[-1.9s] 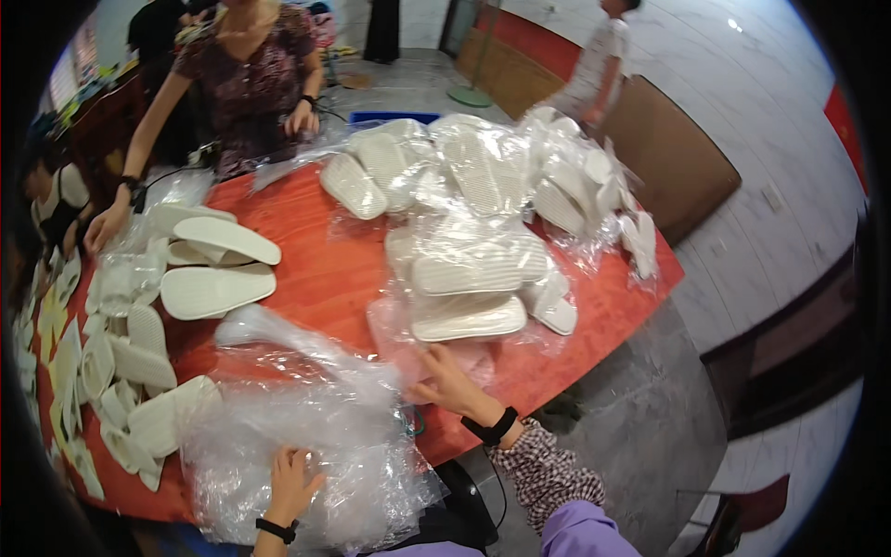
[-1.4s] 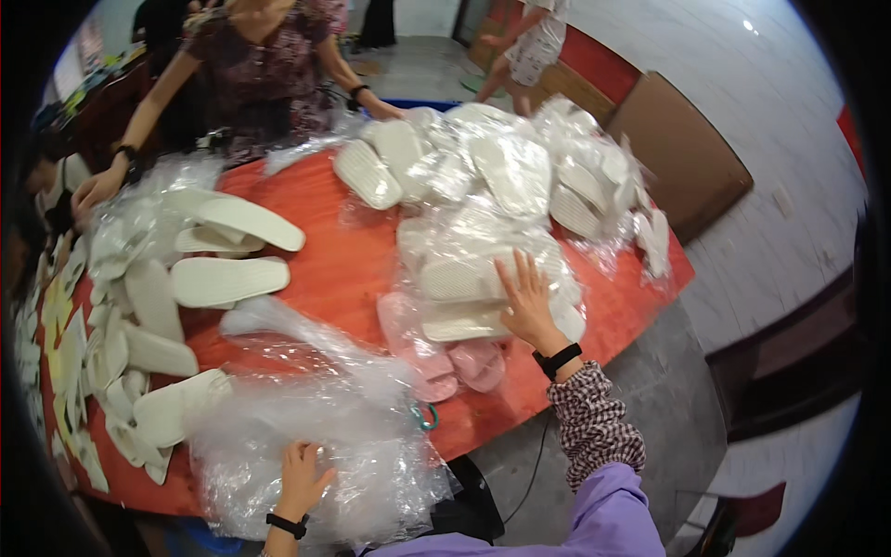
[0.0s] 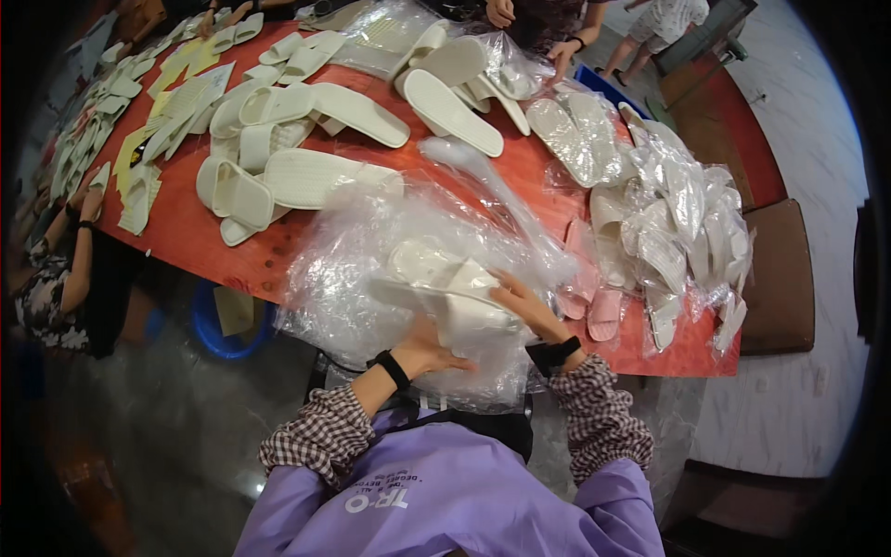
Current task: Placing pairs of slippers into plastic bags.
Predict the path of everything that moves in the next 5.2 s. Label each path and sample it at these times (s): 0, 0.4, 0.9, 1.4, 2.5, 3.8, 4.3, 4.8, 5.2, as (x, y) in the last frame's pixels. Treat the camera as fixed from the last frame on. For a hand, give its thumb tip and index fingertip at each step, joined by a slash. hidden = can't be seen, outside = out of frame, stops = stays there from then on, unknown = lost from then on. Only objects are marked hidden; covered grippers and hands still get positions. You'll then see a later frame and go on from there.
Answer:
pair of white slippers: (445, 290) (441, 289) (451, 292) (467, 298) (467, 298) (465, 287) (442, 285) (452, 284) (270, 227)
clear plastic bag: (452, 299) (434, 299) (435, 303) (434, 316) (429, 302) (440, 302) (429, 306) stops
left hand: (469, 368)/(461, 327) (467, 365)/(463, 329) (393, 319)/(397, 320) (410, 354)/(414, 347) (313, 281)/(323, 279) (396, 296)/(393, 277) (354, 281)/(360, 262) (387, 250)/(371, 233) (188, 223)/(187, 222)
right hand: (496, 293)/(490, 270) (497, 289)/(489, 271) (505, 306)/(498, 282) (522, 314)/(530, 273) (469, 354)/(492, 297) (466, 376)/(482, 307) (468, 374)/(476, 307) (464, 375)/(471, 308) (464, 373)/(463, 299)

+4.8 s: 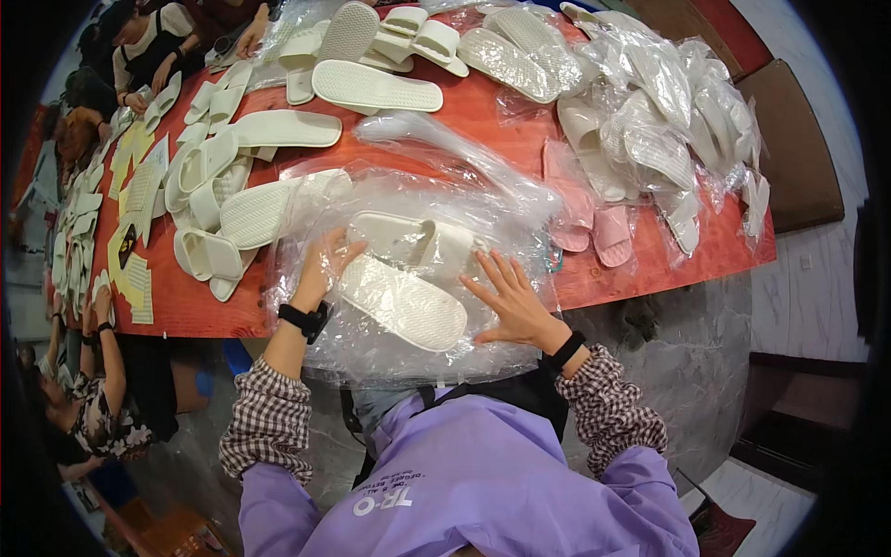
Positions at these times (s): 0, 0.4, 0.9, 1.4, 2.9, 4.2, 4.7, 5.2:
pair of white slippers: (406, 276) (233, 279) (351, 283) (344, 283) (407, 298) (416, 298) (420, 296) (420, 290)
clear plastic bag: (425, 285) (419, 289) (426, 327) (426, 327) hidden hidden hidden hidden
left hand: (361, 248)/(344, 235) (176, 301)/(176, 299) (200, 289)/(170, 275) (293, 272)/(286, 265) (402, 337)/(402, 306) (408, 347)/(396, 308) (457, 363)/(458, 331) (426, 337)/(422, 305)
right hand: (481, 345)/(464, 277) (480, 343)/(452, 272) (481, 336)/(443, 279) (477, 336)/(439, 277) (450, 310)/(433, 243) (468, 306)/(470, 253) (575, 227)/(568, 213) (573, 203)/(560, 205)

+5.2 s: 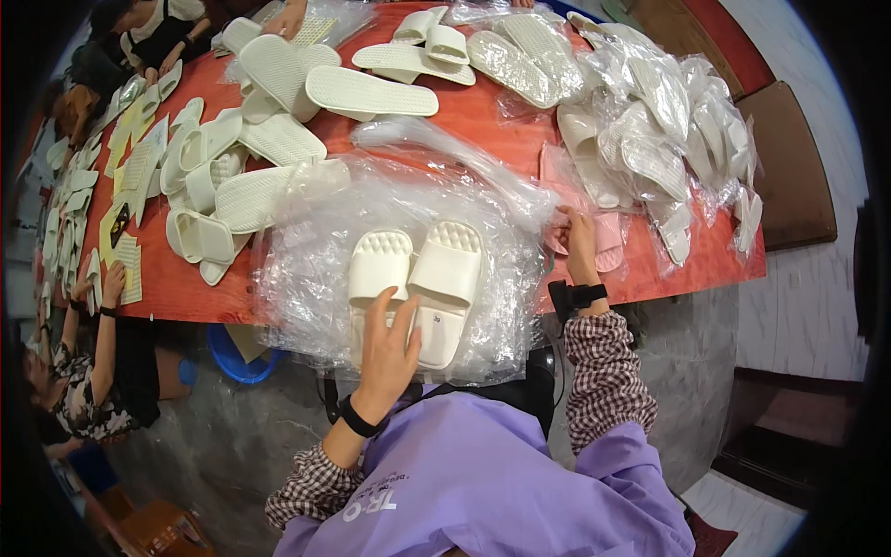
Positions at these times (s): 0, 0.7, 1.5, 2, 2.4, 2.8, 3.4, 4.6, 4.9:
left hand: (416, 333)/(413, 300) (446, 328)/(423, 287) (423, 330)/(416, 295) (457, 387)/(463, 374) (398, 397)/(393, 391) (392, 388)/(384, 383) (393, 338)/(383, 338) (404, 315)/(397, 307) (402, 312)/(398, 305)
right hand: (566, 207)/(553, 208) (570, 211)/(568, 209) (776, 344)/(770, 341) (604, 411)/(604, 398) (509, 315)/(496, 309) (438, 346)/(437, 307) (467, 293)/(463, 273) (382, 231)/(369, 226) (388, 219)/(376, 215)

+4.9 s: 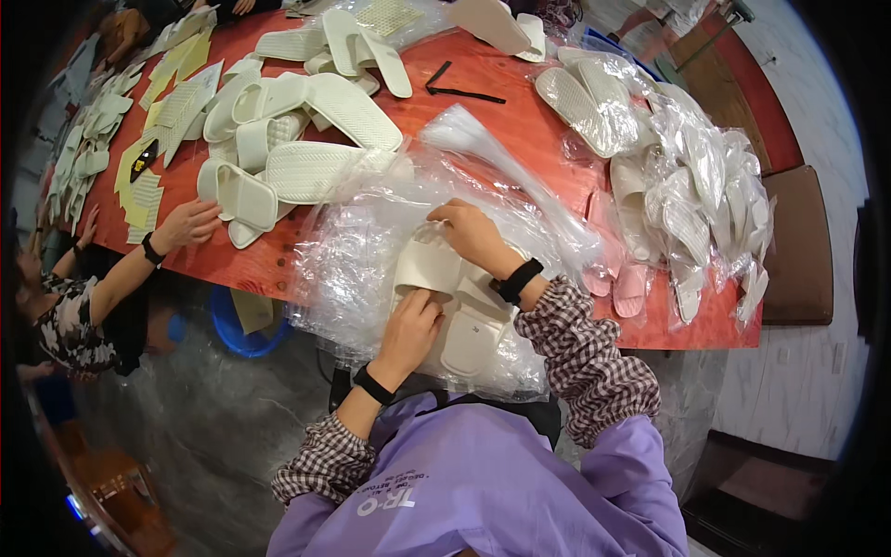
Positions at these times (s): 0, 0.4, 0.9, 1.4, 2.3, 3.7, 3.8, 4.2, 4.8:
left hand: (439, 319)/(437, 312) (441, 318)/(440, 311) (449, 308)/(453, 293) (461, 247)/(463, 230) (467, 243)/(471, 239) (451, 254)/(453, 251) (454, 254)/(456, 250) (459, 255)/(458, 249) (420, 221)/(424, 221)
right hand: (444, 226)/(432, 219) (426, 236)/(431, 227) (437, 228)/(437, 222) (469, 244)/(472, 241) (502, 240)/(499, 236) (460, 252)/(461, 246) (466, 252)/(467, 246) (469, 256)/(471, 254) (512, 256)/(512, 234)

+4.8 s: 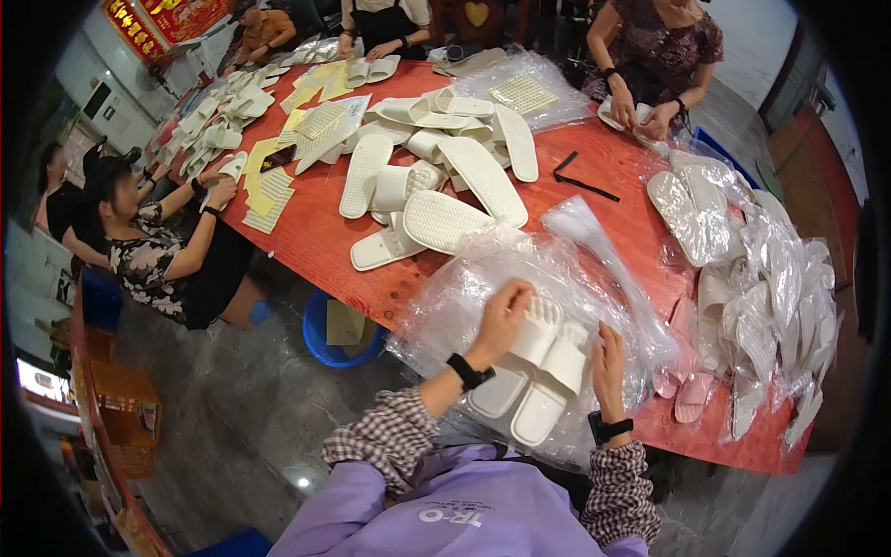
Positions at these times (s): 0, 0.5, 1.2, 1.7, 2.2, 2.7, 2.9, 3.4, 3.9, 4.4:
pair of white slippers: (532, 372) (406, 152) (385, 168) stops
stack of clear plastic bags: (515, 341) (515, 341) (514, 344) (515, 356) (501, 358) (509, 392) (492, 400) (381, 185) (312, 208) (296, 239)
left hand: (527, 295)/(530, 295) (359, 135)/(342, 112) (485, 390)/(513, 348) (494, 398)/(522, 352) (513, 393)/(544, 355) (483, 365)/(527, 351) (465, 381)/(495, 366) (293, 236)/(296, 230) (303, 254)/(301, 251) (274, 261)/(267, 251)
right hand: (597, 345)/(601, 324) (552, 366)/(581, 322) (551, 317)/(569, 269) (559, 322)/(572, 289) (548, 328)/(561, 309) (511, 400)/(513, 390) (515, 399)/(509, 370) (668, 334)/(669, 312) (633, 379)/(629, 372) (604, 366)/(597, 360)

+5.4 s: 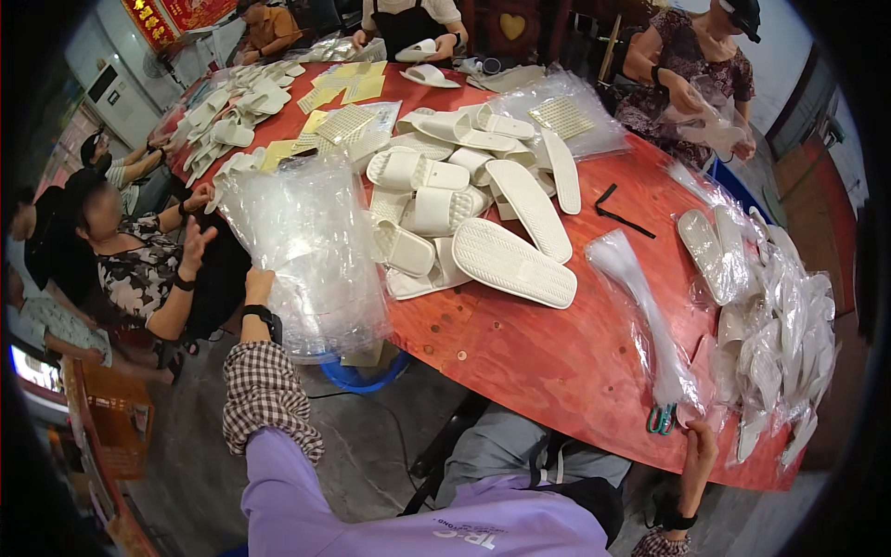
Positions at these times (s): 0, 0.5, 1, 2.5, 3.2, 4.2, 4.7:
stack of clear plastic bags: (306, 253) (298, 253) hidden (193, 113) (193, 113) hidden hidden
pair of white slippers: (770, 365) (770, 365) (770, 365) (599, 349) (543, 217) (545, 234) (545, 234)
clear plastic bag: (771, 367) (771, 367) (771, 367) (569, 349) (549, 178) (532, 382) (543, 367)
left hand: (269, 274)/(267, 262) (273, 279)/(272, 276) (233, 222)/(214, 222) (569, 386)/(575, 384) (511, 279)/(575, 252) (403, 335)/(405, 315) (578, 419)/(599, 377)
right hand: (693, 432)/(689, 425) (687, 434)/(686, 428) (732, 411)/(751, 401) (662, 376)/(647, 381) (557, 73)/(555, 82) (652, 393)/(669, 366) (648, 400)/(667, 378)

